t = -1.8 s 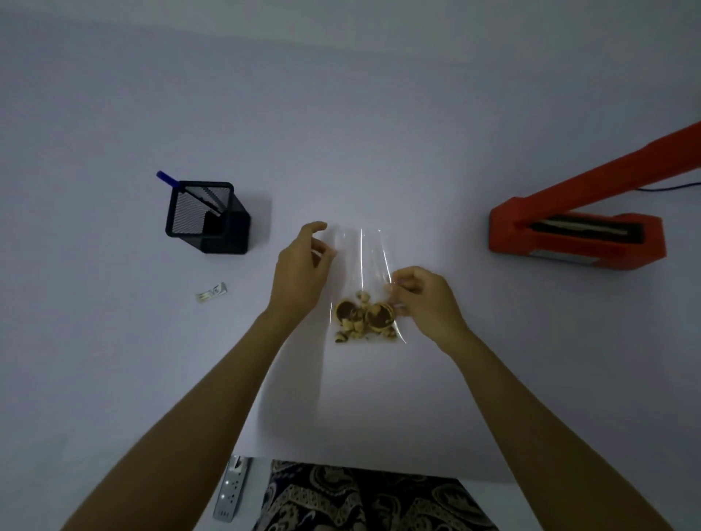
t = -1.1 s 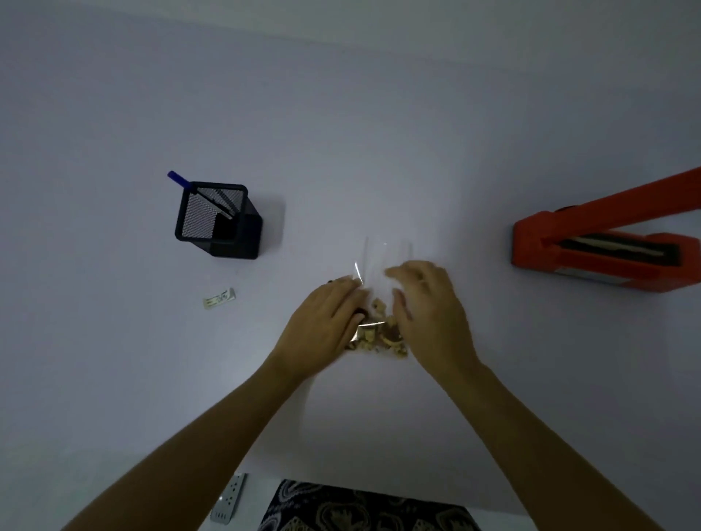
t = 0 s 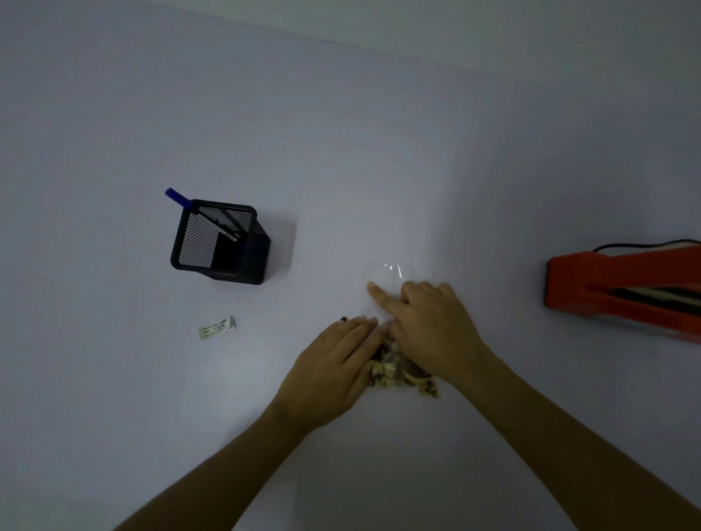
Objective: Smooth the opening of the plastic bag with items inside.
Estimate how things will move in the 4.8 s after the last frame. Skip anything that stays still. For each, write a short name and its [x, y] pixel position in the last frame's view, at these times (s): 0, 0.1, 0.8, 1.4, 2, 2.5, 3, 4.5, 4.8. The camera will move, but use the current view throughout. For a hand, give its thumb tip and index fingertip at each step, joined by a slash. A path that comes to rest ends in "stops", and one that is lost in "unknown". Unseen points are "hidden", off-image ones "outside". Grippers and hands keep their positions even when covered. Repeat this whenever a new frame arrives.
clear plastic bag with dried pieces inside: [394, 342] [395, 338] [400, 330] [398, 327] [397, 328] [398, 335] [408, 330] stops
left hand: [371, 356]/[378, 328] [371, 353]/[378, 326] [370, 352]/[375, 326] [373, 352]/[375, 319] [368, 353]/[375, 320] [369, 353]/[376, 320] [373, 348]/[383, 311] [409, 354]/[406, 321] [407, 356]/[406, 324]
right hand: [394, 321]/[377, 288] [403, 310]/[382, 274] [411, 296]/[402, 255] [401, 343]/[387, 296] [394, 319]/[374, 279] [405, 358]/[384, 309] [428, 339]/[409, 295] [445, 336]/[435, 294] [407, 313]/[394, 279]

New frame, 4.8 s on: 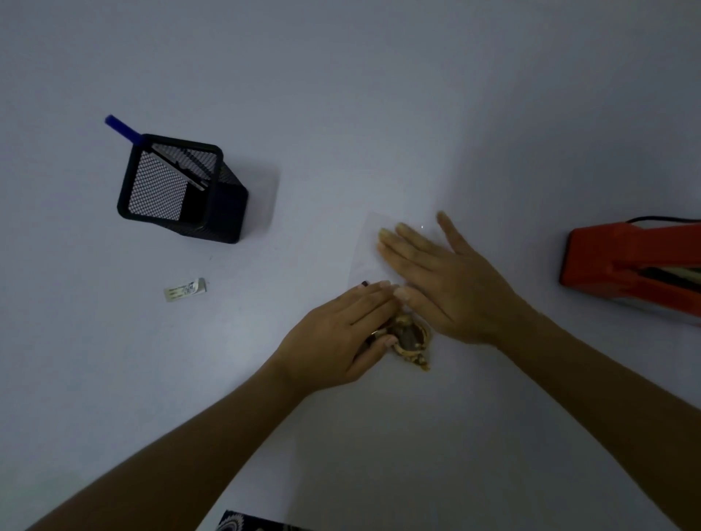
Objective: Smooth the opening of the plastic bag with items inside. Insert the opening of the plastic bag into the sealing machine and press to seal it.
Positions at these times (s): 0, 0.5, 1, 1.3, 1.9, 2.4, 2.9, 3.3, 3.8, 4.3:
clear plastic bag with dried pieces inside: [401, 300] [405, 298] [404, 301] [406, 300] [401, 295] [401, 295] [468, 331] [651, 395] outside [691, 337]
left hand: [393, 330]/[396, 294] [392, 331]/[396, 296] [391, 332]/[395, 296] [391, 330]/[395, 294] [391, 332]/[396, 294] [390, 333]/[399, 287] [459, 301]/[468, 308] [645, 361]/[647, 373] [678, 326]/[695, 338] [660, 285]/[667, 301]
right hand: [396, 282]/[386, 242] [409, 224]/[399, 187] [418, 229]/[412, 183] [425, 296]/[412, 245] [457, 272]/[475, 239] [422, 292]/[419, 294] [505, 338]/[496, 331] outside/[679, 369] outside outside

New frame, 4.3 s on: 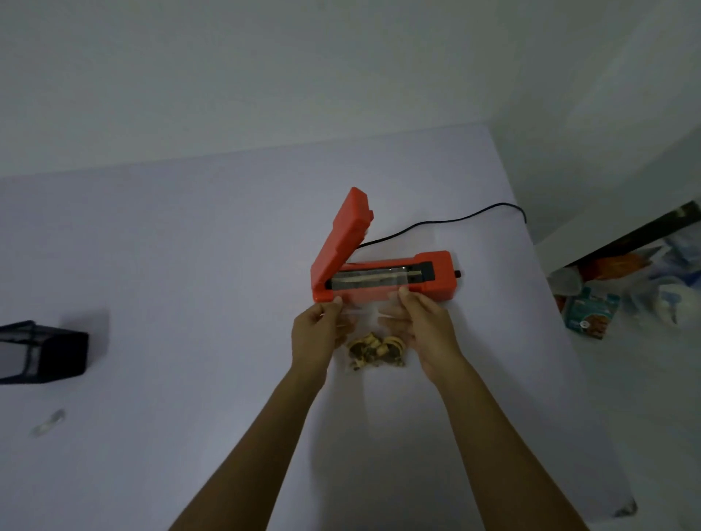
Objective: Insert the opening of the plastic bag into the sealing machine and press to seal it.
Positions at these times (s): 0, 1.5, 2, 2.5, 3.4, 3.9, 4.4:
orange heat sealer with hinged arm: [375, 269] [375, 269] [385, 266] [390, 270] [390, 274] stops
left hand: [336, 300]/[348, 307] [308, 221]/[331, 223] [354, 244]/[364, 236] [373, 250]/[379, 247] [381, 254]/[384, 252] [383, 255]/[384, 255] [387, 258]/[382, 250]

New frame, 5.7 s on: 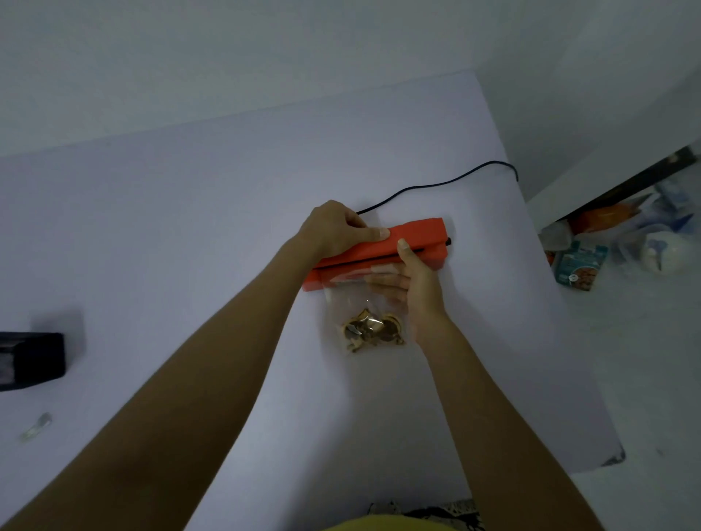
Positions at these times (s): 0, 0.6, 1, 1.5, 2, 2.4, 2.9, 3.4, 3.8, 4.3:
orange heat sealer with hinged arm: [377, 251] [376, 252] [376, 251] [376, 251] [376, 251] [376, 251] [383, 248] [372, 244] [352, 256] [343, 257]
left hand: [390, 229]/[372, 233] [389, 230]/[370, 232] [389, 230]/[370, 233] [387, 229]/[370, 232] [388, 229]/[369, 231] [387, 229]/[370, 230] [393, 232]/[390, 220] [373, 237]/[359, 198] [312, 231]/[302, 205] [263, 265]/[251, 222]
right hand: [400, 243]/[374, 266] [426, 233]/[402, 272] [424, 233]/[404, 270] [423, 232]/[402, 269] [425, 232]/[403, 269] [424, 232]/[403, 269] [396, 268]/[391, 270] stops

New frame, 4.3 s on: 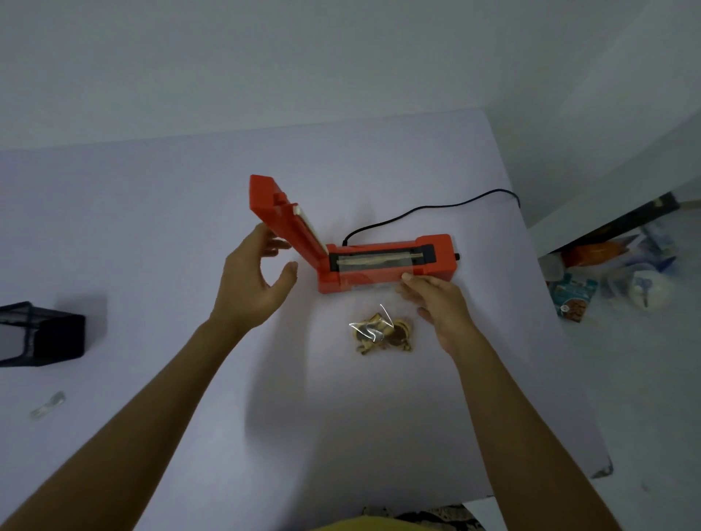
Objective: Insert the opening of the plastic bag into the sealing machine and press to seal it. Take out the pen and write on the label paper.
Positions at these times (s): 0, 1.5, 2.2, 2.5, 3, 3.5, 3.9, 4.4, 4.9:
clear plastic bag with dried pieces inside: [379, 308] [377, 301] [375, 300] [376, 302] [375, 299] [408, 301] [393, 316] [264, 355] [205, 380]
left hand: [298, 260]/[289, 221] [334, 278]/[334, 246] [336, 277]/[334, 246] [344, 281]/[337, 247] [341, 277]/[335, 250] [340, 277]/[332, 245] [320, 290]/[304, 257] [246, 364]/[252, 368] [189, 386]/[189, 392]
right hand: [406, 277]/[404, 277] [379, 284]/[371, 286] [379, 281]/[373, 280] [378, 286]/[372, 286] [380, 281]/[373, 279] [412, 289]/[405, 290] [393, 306]/[385, 302] [261, 338]/[257, 335] [220, 372]/[237, 350]

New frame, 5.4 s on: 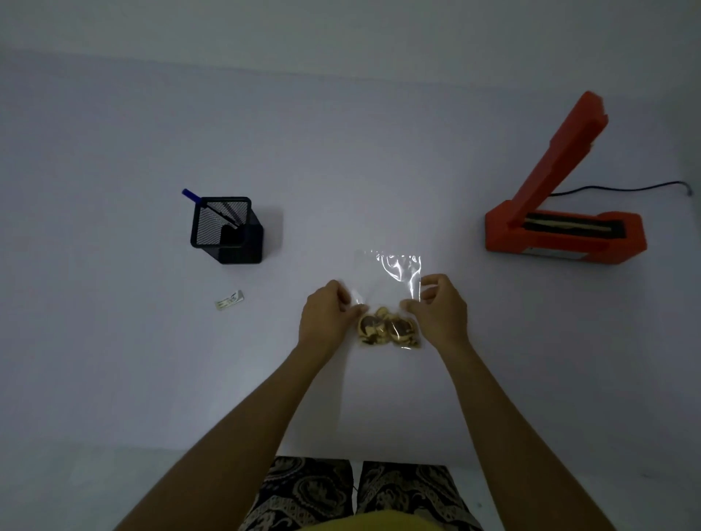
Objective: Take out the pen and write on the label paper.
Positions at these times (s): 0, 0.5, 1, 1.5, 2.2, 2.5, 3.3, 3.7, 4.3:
blue marker pen: [210, 209] [210, 209] [210, 209] [206, 205] outside outside outside [132, 132] [238, 323]
small blue pen cap: hidden hidden hidden hidden outside outside outside [113, 241] [171, 282]
left hand: [366, 305]/[347, 304] [274, 255]/[275, 266] [194, 210]/[201, 217] [192, 221]/[200, 227] outside outside outside [114, 240]/[112, 239] [171, 285]/[159, 271]
right hand: [402, 305]/[419, 285] [340, 242]/[344, 237] [226, 208]/[230, 225] [218, 208]/[219, 224] outside outside outside outside/[3, 143] [220, 312]/[219, 315]

